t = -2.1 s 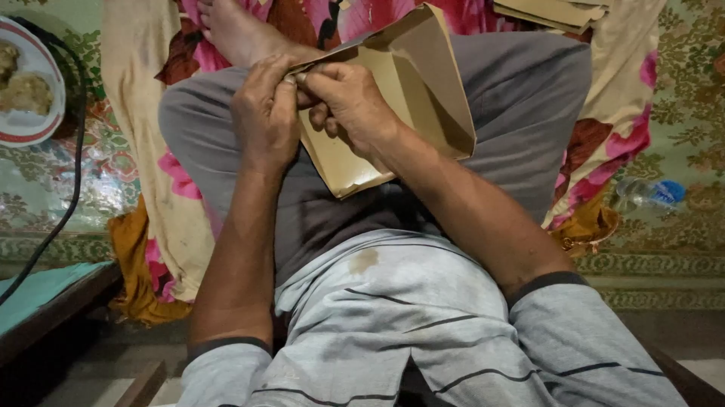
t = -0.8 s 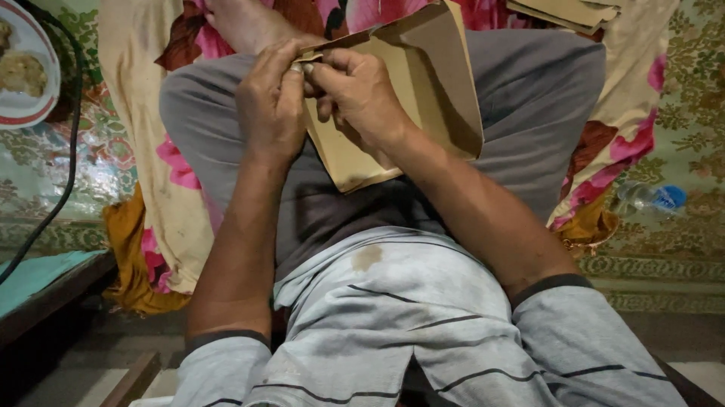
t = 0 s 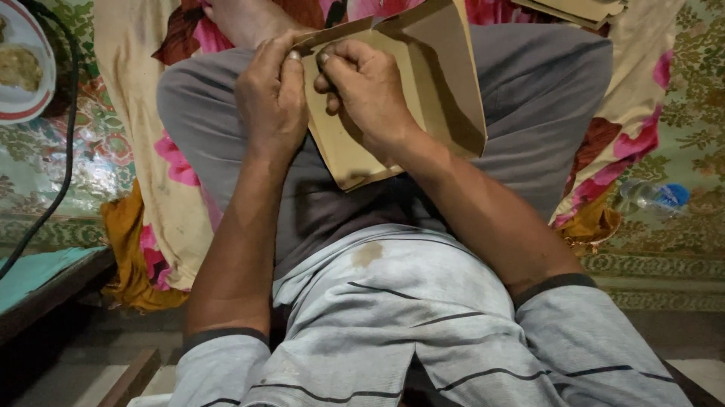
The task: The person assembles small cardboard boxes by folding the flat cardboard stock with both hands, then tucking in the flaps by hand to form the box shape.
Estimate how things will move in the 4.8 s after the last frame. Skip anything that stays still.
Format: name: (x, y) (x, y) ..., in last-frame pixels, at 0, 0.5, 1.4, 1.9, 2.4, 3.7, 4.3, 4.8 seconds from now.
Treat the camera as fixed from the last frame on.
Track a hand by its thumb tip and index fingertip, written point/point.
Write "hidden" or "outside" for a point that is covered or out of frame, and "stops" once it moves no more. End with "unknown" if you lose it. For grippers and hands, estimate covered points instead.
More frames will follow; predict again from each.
small brown cardboard box: (406, 90) (411, 87) (396, 85) (398, 91) (376, 98) (382, 91) (360, 102) (386, 106)
left hand: (291, 61)/(300, 33) (287, 58)/(294, 26) (309, 73)/(304, 31) (311, 74)/(311, 31) (322, 67)/(309, 35) (338, 83)/(320, 35) (328, 70)/(325, 32) (360, 67)/(363, 20)
right hand: (323, 61)/(314, 62) (327, 44)/outside (341, 58)/(336, 32) (340, 63)/(333, 36) (433, 57)/(447, 9) (437, 56)/(452, 15) (358, 103)/(394, 40) (394, 104)/(421, 49)

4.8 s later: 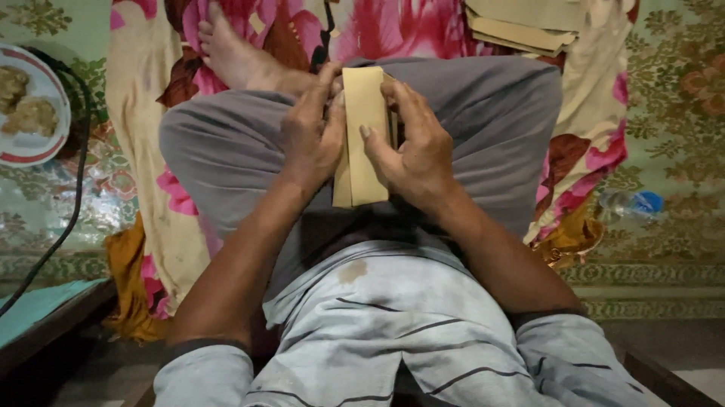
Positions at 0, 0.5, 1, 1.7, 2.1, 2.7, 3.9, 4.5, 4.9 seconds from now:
small brown cardboard box: (364, 133) (388, 135) (382, 130) (358, 91) (348, 72) (349, 81) (352, 91) (351, 99) (359, 104)
left hand: (339, 101)/(337, 63) (370, 124)/(372, 93) (377, 110)/(347, 59) (316, 65)/(317, 61) (287, 38)/(277, 31) (264, 63)/(282, 54) (286, 83)/(299, 63) (308, 112)/(304, 83) (357, 139)/(324, 79)
right hand: (370, 132)/(388, 84) (371, 140)/(422, 76) (392, 144)/(420, 67) (409, 53)/(415, 12) (413, 75)/(432, 52) (423, 67)/(431, 44) (413, 73)/(428, 60) (413, 88)/(418, 77) (399, 104)/(409, 91)

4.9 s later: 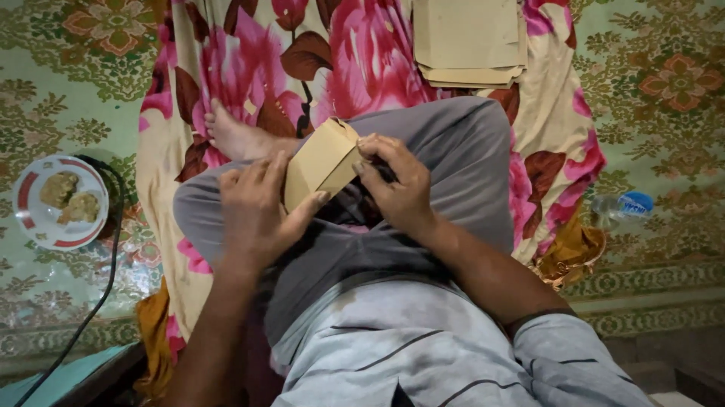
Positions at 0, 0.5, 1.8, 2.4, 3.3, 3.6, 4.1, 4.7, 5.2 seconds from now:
small brown cardboard box: (321, 165) (319, 167) (315, 180) (311, 191) (300, 192) (298, 189) (302, 189) (303, 188) (313, 179)
left hand: (325, 194)/(289, 151) (321, 184)/(281, 142) (288, 182)/(284, 147) (294, 172)/(296, 155) (272, 136)/(269, 126) (271, 122)/(262, 108) (280, 128)/(273, 115) (270, 117)/(264, 105) (305, 136)/(294, 120)
right hand: (355, 160)/(360, 149) (337, 182)/(346, 165) (335, 196)/(331, 177) (332, 205)/(326, 194) (340, 205)/(330, 196) (342, 205)/(333, 198) (340, 203)/(330, 190) (353, 210)/(337, 192) (347, 187)/(343, 161)

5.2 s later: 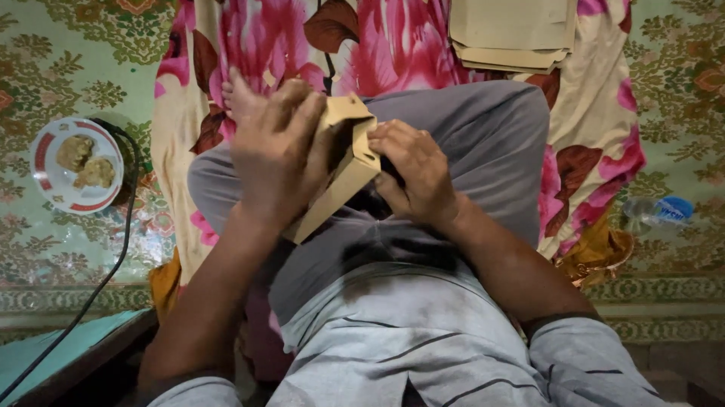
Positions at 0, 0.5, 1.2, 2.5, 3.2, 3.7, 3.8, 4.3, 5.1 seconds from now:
small brown cardboard box: (338, 162) (342, 161) (336, 159) (320, 135) (319, 136) (337, 162) (345, 170) (350, 166) (340, 175)
left hand: (332, 115)/(322, 97) (334, 149)/(340, 104) (331, 138)/(325, 95) (329, 196)/(265, 126) (340, 204)/(280, 150) (359, 205)/(278, 146) (365, 206)/(297, 146) (366, 200)/(324, 136) (346, 210)/(316, 157)
right hand: (372, 172)/(371, 144) (366, 181)/(369, 145) (360, 166)/(361, 144) (367, 111)/(368, 81) (357, 96)/(353, 76) (401, 117)/(396, 108) (400, 133)/(392, 130) (354, 197)/(374, 164) (344, 189)/(350, 178)

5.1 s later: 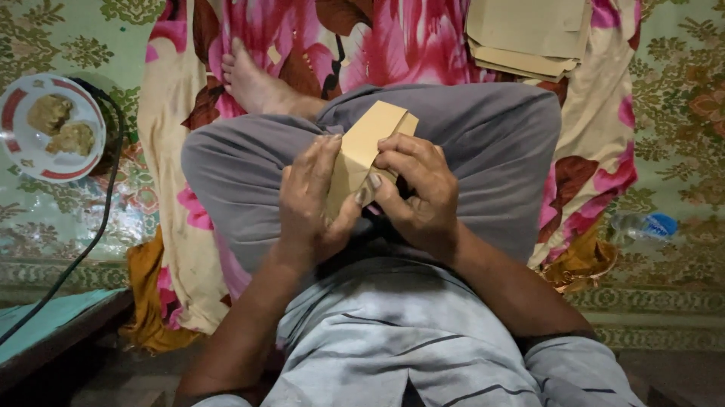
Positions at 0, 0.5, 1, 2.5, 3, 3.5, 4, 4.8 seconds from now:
small brown cardboard box: (365, 158) (363, 157) (365, 155) (351, 183) (356, 178) (368, 152) (270, 36) (94, 43)
left hand: (365, 195)/(340, 137) (360, 187)/(331, 139) (384, 204)/(337, 146) (318, 184)/(303, 147) (292, 171)/(275, 130) (314, 154)/(308, 130) (216, 67)/(232, 76) (204, 110)/(201, 108)
right hand: (370, 174)/(376, 162) (371, 173)/(369, 162) (378, 167)/(378, 165) (409, 144)/(395, 133) (417, 119)/(401, 116) (434, 108)/(421, 108) (434, 120)/(429, 106) (391, 159)/(384, 153)

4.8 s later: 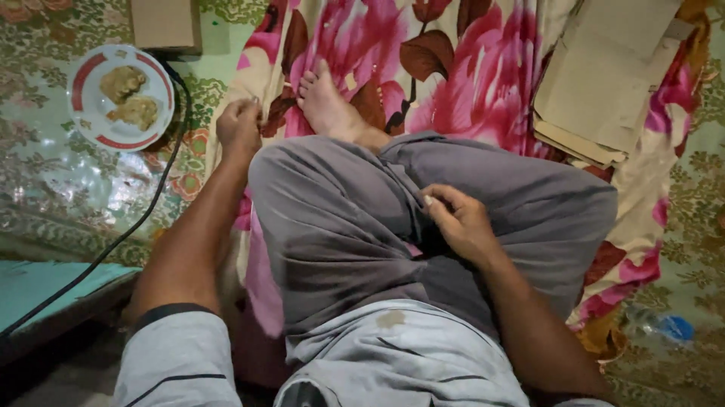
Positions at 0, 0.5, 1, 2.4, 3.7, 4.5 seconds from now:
red-rimmed white plate with food: (121, 97) (121, 97) (118, 87) (108, 181) (173, 176) (173, 176)
left hand: (256, 105)/(252, 101) (254, 147)/(251, 134) (162, 140)/(170, 143) (143, 215)/(153, 213) (407, 193)/(411, 181) (419, 199)/(425, 184)
right hand: (431, 202)/(425, 194) (414, 210)/(412, 199) (418, 208)/(417, 195) (420, 204)/(417, 196) (569, 111)/(572, 114) (544, 119)/(567, 121)

